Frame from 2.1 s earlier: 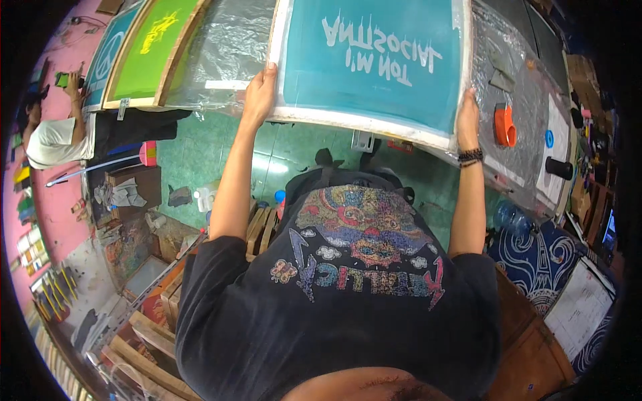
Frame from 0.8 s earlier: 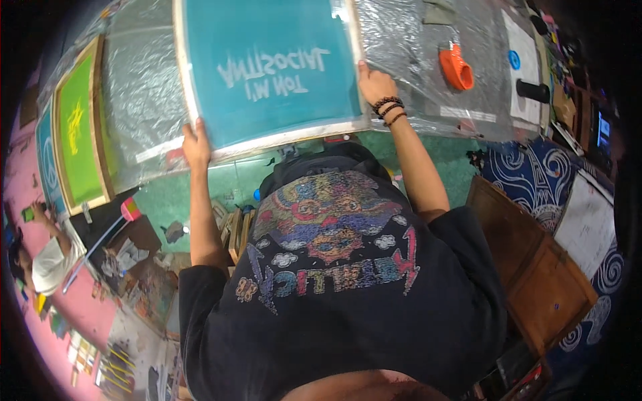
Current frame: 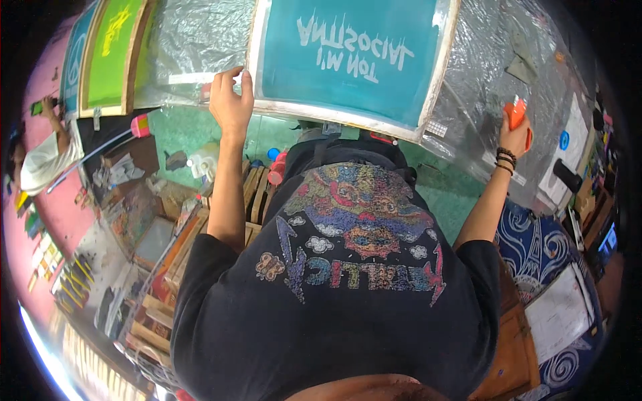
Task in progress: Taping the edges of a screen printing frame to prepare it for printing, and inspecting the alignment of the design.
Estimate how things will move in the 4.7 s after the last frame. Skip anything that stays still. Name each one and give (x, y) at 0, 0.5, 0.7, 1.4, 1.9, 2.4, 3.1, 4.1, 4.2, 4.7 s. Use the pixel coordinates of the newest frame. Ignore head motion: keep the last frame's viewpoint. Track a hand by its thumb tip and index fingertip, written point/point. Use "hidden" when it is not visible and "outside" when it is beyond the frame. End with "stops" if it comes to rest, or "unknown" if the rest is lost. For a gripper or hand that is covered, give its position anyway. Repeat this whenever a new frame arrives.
orange tape dispenser: (517, 115) (356, 110) (330, 114) (325, 126) (374, 114) (349, 64) (503, 109) (495, 113) stops
strip of clear tape: hidden hidden hidden hidden (316, 104) (311, 67) (235, 100) (263, 97) (273, 89) (285, 67)
left hand: (248, 73)/(242, 69) (293, 134)/(290, 91) (274, 139)/(272, 115) (290, 107)/(292, 106) (284, 89)/(282, 91) (287, 73)/(284, 72) (229, 100)/(222, 93) (241, 88)/(240, 86) (246, 82)/(247, 81) (255, 67)/(254, 62)
right hand: (504, 110)/(524, 113) (368, 127)/(340, 101) (340, 135)/(311, 107) (315, 146)/(335, 108) (369, 119)/(380, 95) (341, 72)/(366, 61) (494, 106)/(514, 111) (298, 98)/(292, 88) (305, 89)/(304, 83) (315, 69)/(322, 65)

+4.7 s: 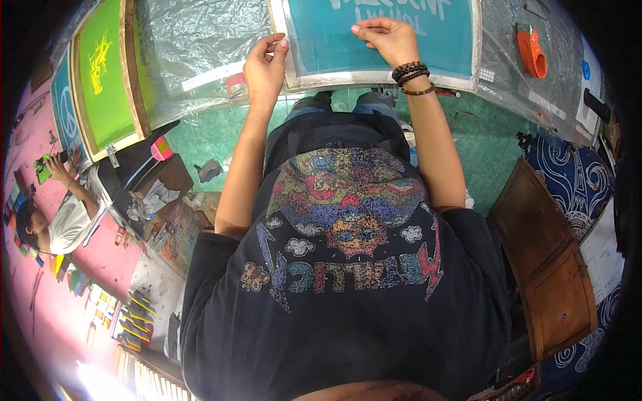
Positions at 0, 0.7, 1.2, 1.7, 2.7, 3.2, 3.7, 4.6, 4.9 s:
left hand: (286, 42)/(282, 38) (284, 41)/(275, 40) (281, 38)/(274, 41) (285, 38)/(276, 40) (281, 40)/(266, 32) stops
right hand: (355, 31)/(359, 27) (350, 27)/(357, 27) (348, 25)/(356, 26) (349, 26)/(358, 27) (348, 23)/(353, 24) (343, 24)/(353, 23) (344, 25)/(366, 19) (345, 26)/(367, 20) (349, 26)/(371, 18)

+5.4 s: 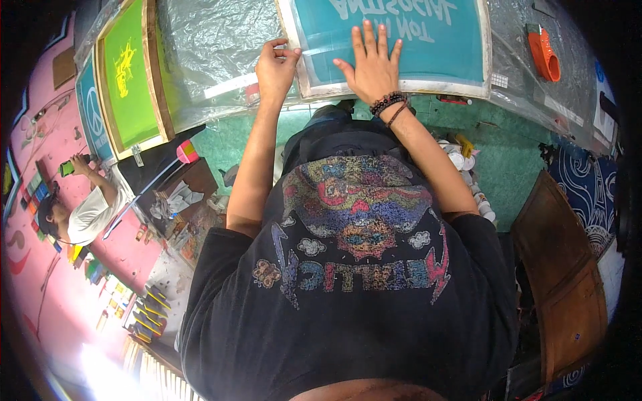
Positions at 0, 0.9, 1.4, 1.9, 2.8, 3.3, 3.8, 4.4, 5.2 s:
teal screen printing frame with "I'm not antisocial" text: (386, 25) (386, 25) outside outside hidden hidden hidden hidden hidden
left hand: (299, 51)/(285, 44) (284, 50)/(272, 54) (296, 46)/(290, 66) (266, 66)/(288, 76) (66, 346)/(62, 301) unknown
right hand: (339, 58)/(358, 26) (396, 28)/(405, 12) (489, 32)/(486, 50) (505, 5)/(488, 17) unknown

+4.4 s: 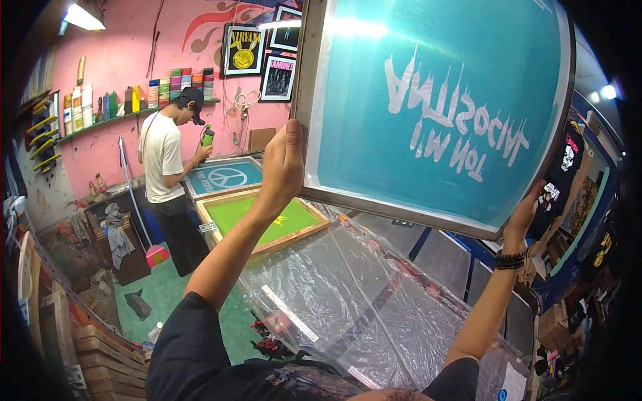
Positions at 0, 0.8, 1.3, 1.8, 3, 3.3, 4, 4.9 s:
teal screen printing frame with "I'm not antisocial" text: (436, 90) (434, 82) (419, 84) (427, 61) (421, 68) (400, 81) (400, 130) (403, 145)
left hand: (291, 119)/(298, 149) (286, 122)/(292, 148) (278, 129)/(287, 154) (278, 33)/(288, 74) (260, 43)/(284, 64) (244, 69)/(271, 79) (264, 89)/(280, 98) (276, 137)/(291, 158)
right hand: (543, 183)/(528, 173) (536, 178)/(522, 170) (530, 174)/(516, 165) (560, 122)/(538, 117) (556, 119)/(532, 120) (537, 144)/(514, 137) (527, 157)/(506, 152) (509, 206)/(501, 197)

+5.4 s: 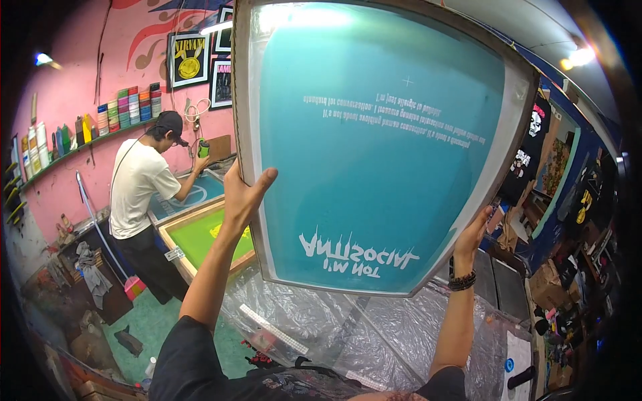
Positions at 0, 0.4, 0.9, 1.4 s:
teal screen printing frame with "I'm not antisocial" text: (376, 150) (391, 161) (359, 138) (309, 121)
left hand: (272, 167)/(262, 162) (275, 159)/(277, 161) (217, 146)/(232, 160) (168, 149)/(192, 148)
right hand: (490, 209)/(475, 196) (490, 215)/(476, 213) (491, 175)/(466, 179) (467, 144)/(437, 134)

